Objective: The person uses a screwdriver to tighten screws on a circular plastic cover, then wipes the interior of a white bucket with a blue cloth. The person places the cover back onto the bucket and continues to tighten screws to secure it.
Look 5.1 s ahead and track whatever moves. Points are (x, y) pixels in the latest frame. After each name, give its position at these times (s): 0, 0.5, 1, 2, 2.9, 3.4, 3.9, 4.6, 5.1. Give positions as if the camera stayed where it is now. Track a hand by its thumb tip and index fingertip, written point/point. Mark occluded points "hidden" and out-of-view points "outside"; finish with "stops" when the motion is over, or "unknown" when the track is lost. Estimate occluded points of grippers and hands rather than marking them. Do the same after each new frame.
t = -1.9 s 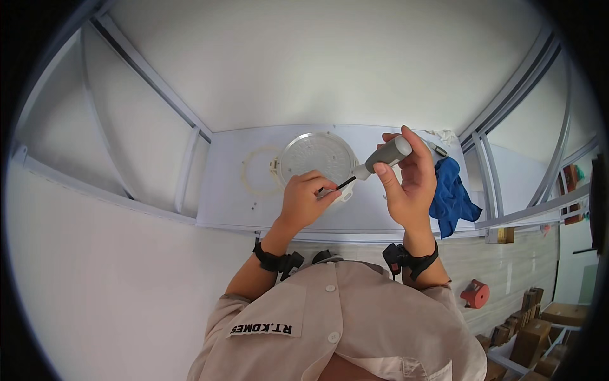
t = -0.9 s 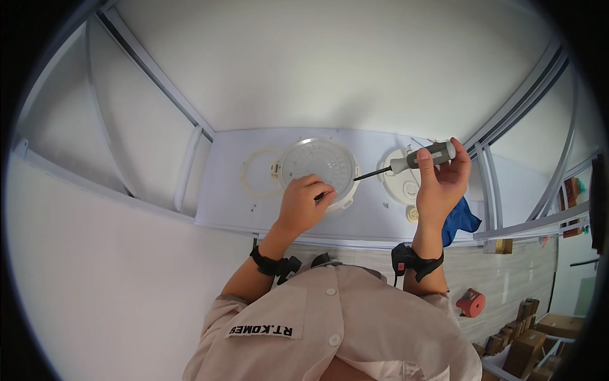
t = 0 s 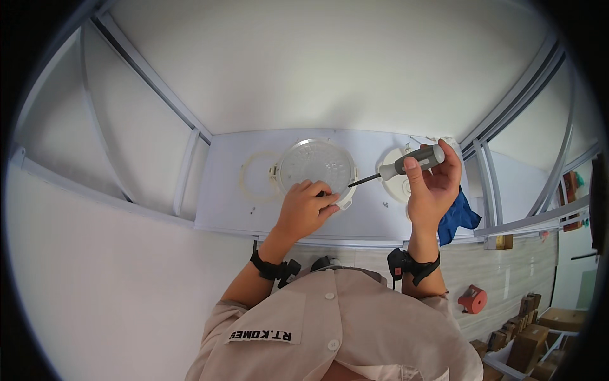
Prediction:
gray-handled screwdriver: (399, 167) (390, 165) (374, 169) (351, 181) (327, 194) (330, 193) (335, 196) (337, 186) (335, 186)
left hand: (336, 210)/(336, 199) (318, 213)/(320, 207) (295, 207)/(303, 203) (324, 206)/(320, 203) stops
right hand: (405, 160)/(436, 140) (394, 158)/(425, 134) (374, 163)/(404, 133) (340, 192)/(361, 155) (321, 206)/(320, 179) (317, 204)/(326, 179) (323, 214)/(334, 180) (337, 191)/(341, 165) (331, 188)/(339, 161)

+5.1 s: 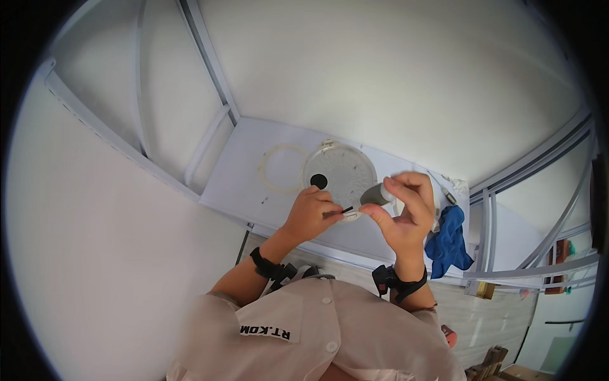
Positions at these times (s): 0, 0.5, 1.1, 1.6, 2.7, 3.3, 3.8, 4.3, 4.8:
right hand: (368, 198)/(384, 175) (368, 205)/(372, 179) (370, 202)/(377, 169) (365, 198)/(374, 170) (364, 199)/(383, 168) (360, 202)/(373, 175) (371, 200)/(379, 172) (369, 198)/(376, 169) (361, 203)/(365, 170)

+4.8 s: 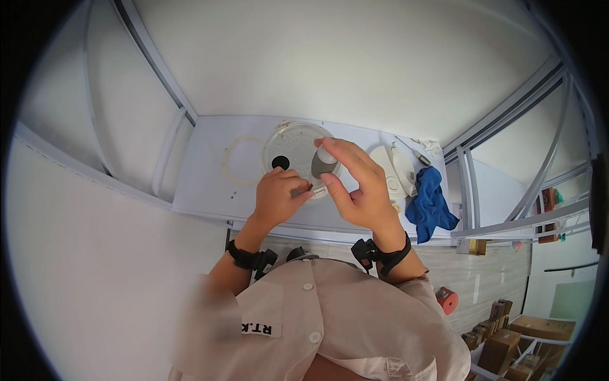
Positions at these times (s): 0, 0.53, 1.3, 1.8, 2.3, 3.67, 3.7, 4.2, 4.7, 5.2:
gray-handled screwdriver: (323, 165) (327, 163) (331, 156) (342, 153) (389, 153) (372, 154) (371, 154) (376, 157) (358, 169) (359, 169)
round metal cover with a hole: (301, 156) (301, 156) (301, 156) (301, 156) (305, 157) (302, 158) (302, 158) (315, 158) stops
white bucket-shaped cooker body: (301, 162) (301, 162) (301, 162) (301, 162) (305, 163) (302, 162) (302, 162) (315, 162) stops
left hand: (309, 194)/(305, 190) (314, 194)/(304, 190) (310, 194)/(304, 190) (311, 192)/(304, 189) (311, 191)/(311, 185) (324, 195)/(322, 186) (327, 194)/(324, 185) (324, 201)/(327, 193) (314, 198)/(314, 190) (321, 195)/(318, 191)
right hand: (323, 177)/(320, 141) (324, 173)/(324, 141) (326, 168)/(328, 128) (342, 164)/(349, 121) (391, 149)/(417, 117) (370, 152)/(395, 122) (368, 153)/(393, 123) (369, 160)/(393, 129) (349, 180)/(374, 145) (350, 180)/(375, 146)

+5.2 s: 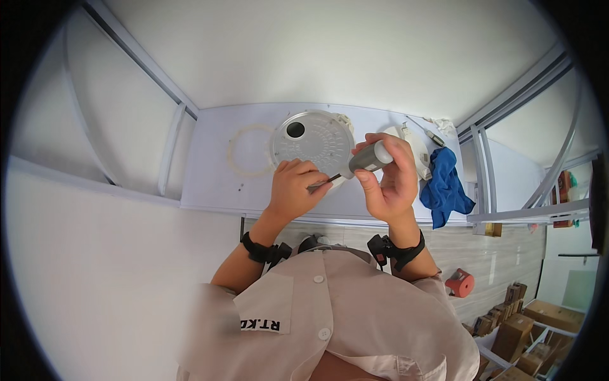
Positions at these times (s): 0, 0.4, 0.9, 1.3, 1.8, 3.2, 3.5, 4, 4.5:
gray-handled screwdriver: (363, 162) (363, 159) (362, 159) (359, 167) (351, 164) (346, 156) (344, 164) (353, 163) (354, 158)
right hand: (354, 173)/(379, 135) (352, 171)/(380, 133) (343, 172)/(378, 136) (331, 181)/(369, 149) (337, 184)/(346, 145) (342, 162)/(344, 128) (344, 170)/(339, 138) (349, 175)/(349, 141) (353, 171)/(355, 136)

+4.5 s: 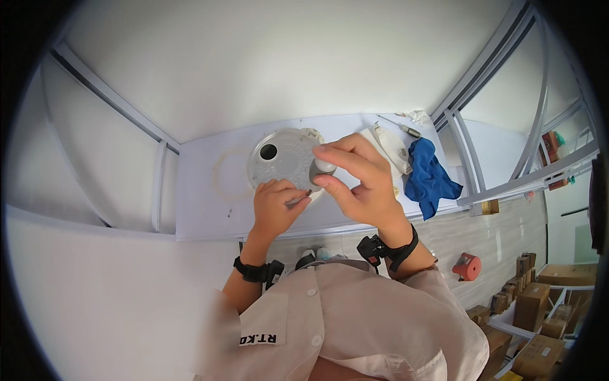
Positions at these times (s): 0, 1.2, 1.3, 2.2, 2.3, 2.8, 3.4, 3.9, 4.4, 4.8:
gray-handled screwdriver: (321, 169) (323, 168) (319, 168) (319, 165) (320, 165) (323, 165) (326, 161) (353, 152) (344, 159) (336, 162)
left hand: (307, 200)/(305, 196) (308, 199)/(305, 195) (307, 198)/(305, 194) (307, 198)/(304, 194) (307, 197)/(304, 194) (309, 197)/(304, 193) (309, 195)/(304, 195) (301, 189)/(299, 189) (274, 178)/(272, 172) (260, 180)/(249, 170)
right hand: (323, 181)/(317, 148) (312, 180)/(310, 145) (312, 176)/(307, 141) (314, 173)/(315, 136) (317, 172)/(319, 135) (325, 167)/(321, 134) (324, 171)/(322, 127) (356, 154)/(379, 113) (322, 163)/(336, 152) (319, 165)/(330, 153)

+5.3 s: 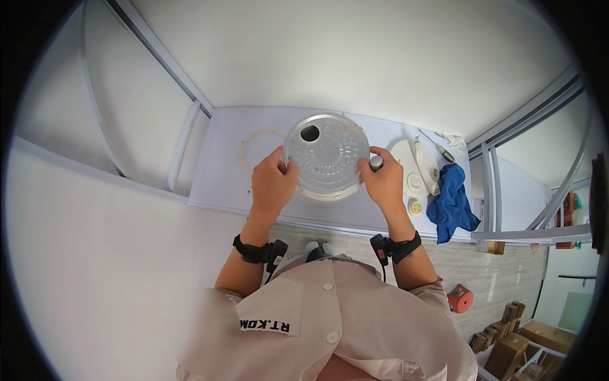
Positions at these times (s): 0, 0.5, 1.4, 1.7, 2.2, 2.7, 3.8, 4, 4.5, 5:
gray-handled screwdriver: (376, 164) (360, 171) (260, 195) (257, 198) (258, 198) (258, 198) (270, 189) (289, 194) (404, 207) (414, 204)
round metal cover with a hole: (326, 153) (305, 164) (221, 184) stops
left hand: (292, 164)/(286, 149) (271, 174)/(262, 159) (206, 196)/(200, 185) (211, 199)/(205, 188) (214, 202)/(209, 194) (220, 205)/(208, 190) (216, 203)/(216, 198) (230, 196)/(230, 191) (308, 186)/(305, 180) (328, 211)/(314, 203)
right hand: (360, 159)/(370, 149) (341, 170)/(352, 152) (245, 203)/(262, 170) (245, 206)/(262, 177) (246, 205)/(263, 179) (248, 203)/(263, 181) (263, 200)/(255, 163) (285, 204)/(273, 156) (419, 227)/(439, 191) (426, 224)/(445, 182)

